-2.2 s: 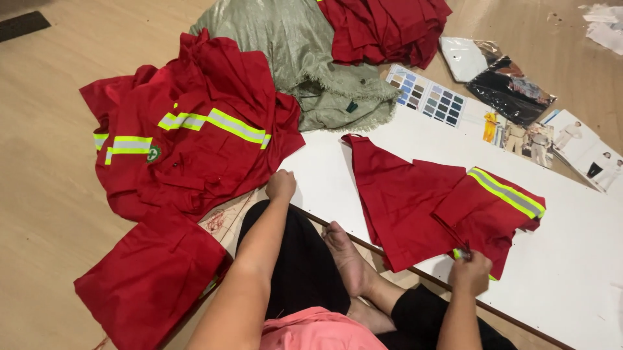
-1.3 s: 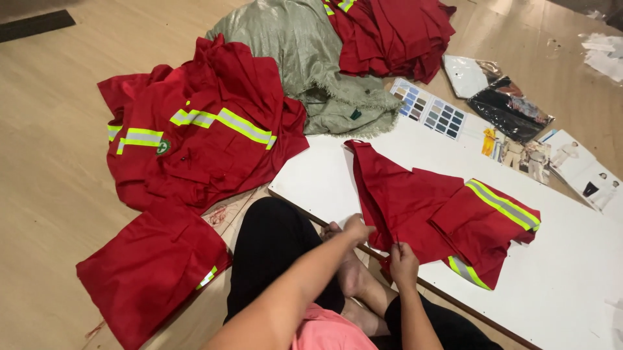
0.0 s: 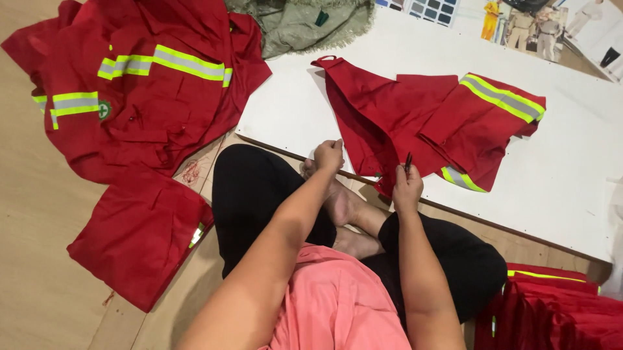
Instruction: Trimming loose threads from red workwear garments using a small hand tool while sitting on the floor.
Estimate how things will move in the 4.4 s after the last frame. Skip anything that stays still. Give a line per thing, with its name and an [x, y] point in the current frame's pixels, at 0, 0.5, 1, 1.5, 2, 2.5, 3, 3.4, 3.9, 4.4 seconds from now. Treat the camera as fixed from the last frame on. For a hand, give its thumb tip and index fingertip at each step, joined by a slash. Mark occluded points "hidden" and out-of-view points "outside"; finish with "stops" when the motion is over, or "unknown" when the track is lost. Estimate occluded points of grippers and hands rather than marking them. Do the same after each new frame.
small black thread snips: [408, 163] [407, 163] [408, 164] [411, 164] [408, 162] [379, 175] [383, 176] [378, 172] [375, 169] [388, 171]
left hand: [339, 141]/[340, 145] [374, 166]/[373, 158] [373, 158]/[373, 161] [367, 156]/[368, 158] [372, 168]/[370, 169] [365, 166]/[363, 169] [364, 164]/[366, 167] [365, 164]/[363, 170] [367, 165]/[363, 170] [344, 150]/[347, 158]
right hand: [399, 167]/[397, 167] [399, 167]/[396, 168] [399, 166]/[397, 166] [401, 165]/[399, 165] [398, 166]/[396, 166] [374, 177]/[376, 173] [384, 179]/[391, 175] [377, 176]/[385, 177] [376, 175]/[383, 177] [388, 174]/[394, 174]

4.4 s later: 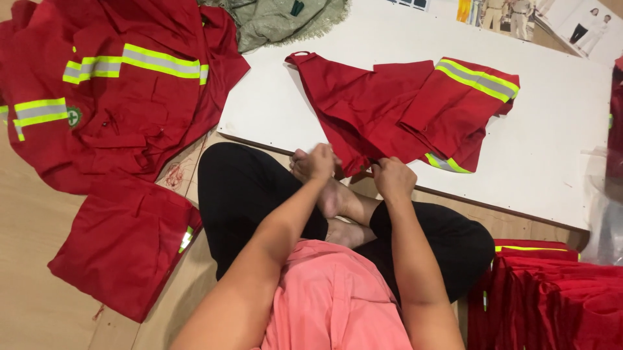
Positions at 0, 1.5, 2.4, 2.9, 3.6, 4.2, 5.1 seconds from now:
red work trousers with reflective stripes: [402, 114] [363, 120] [394, 139] [383, 132] [376, 139] [375, 140] [377, 144]
small black thread snips: [375, 165] [357, 145] [592, 229] [411, 171] [406, 173] [405, 175] [338, 142]
left hand: [329, 146]/[333, 155] [304, 130]/[301, 142] [331, 164]/[328, 152] [327, 159]/[329, 147] [315, 125]/[317, 119] [310, 118]/[310, 119] [328, 159]/[324, 160]
right hand: [375, 169]/[381, 168] [357, 150]/[362, 142] [584, 216]/[580, 210] [408, 173]/[411, 157] [408, 181]/[405, 173] [404, 181]/[405, 175] [337, 152]/[341, 138]

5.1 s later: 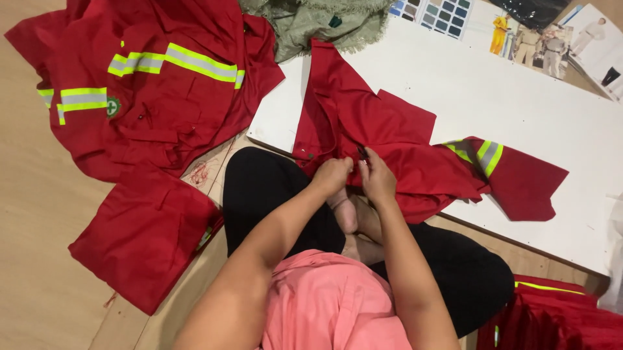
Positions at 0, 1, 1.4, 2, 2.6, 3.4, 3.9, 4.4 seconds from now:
small black thread snips: [363, 155] [363, 158] [355, 182] [355, 168] [356, 169] [414, 168] [368, 160] [375, 197]
left hand: [350, 170]/[346, 170] [348, 161]/[346, 161] [345, 158]/[343, 159] [342, 155]/[342, 157] [342, 154]/[343, 157] [242, 115]/[254, 121] [339, 159]/[342, 151] [341, 155]/[341, 157]
right hand: [361, 164]/[366, 150] [361, 165]/[361, 157] [356, 180]/[357, 186] [356, 174]/[358, 166] [355, 173]/[356, 169] [405, 166]/[405, 165] [365, 162]/[365, 157] [367, 198]/[367, 205]

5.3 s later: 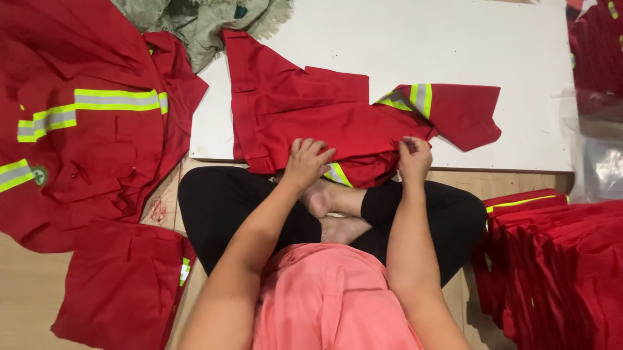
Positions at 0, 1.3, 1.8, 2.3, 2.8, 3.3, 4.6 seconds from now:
red work trousers with reflective stripes: [349, 126] [325, 126] [315, 120] [338, 85] [336, 95] [339, 97] [307, 113]
small black thread snips: [409, 146] [387, 145] [380, 141] hidden hidden hidden [441, 135]
left hand: [328, 165]/[330, 152] [243, 142]/[217, 139] [201, 122]/[211, 115] [177, 91]/[192, 74] [209, 128]/[199, 130] [224, 130]/[221, 137] [225, 126]/[196, 116]
right hand: [400, 145]/[403, 139] [371, 157]/[389, 140] [362, 153]/[380, 135] [457, 46]/[448, 30] [381, 133]/[368, 121] [378, 137]/[376, 123] [430, 146]/[442, 134]

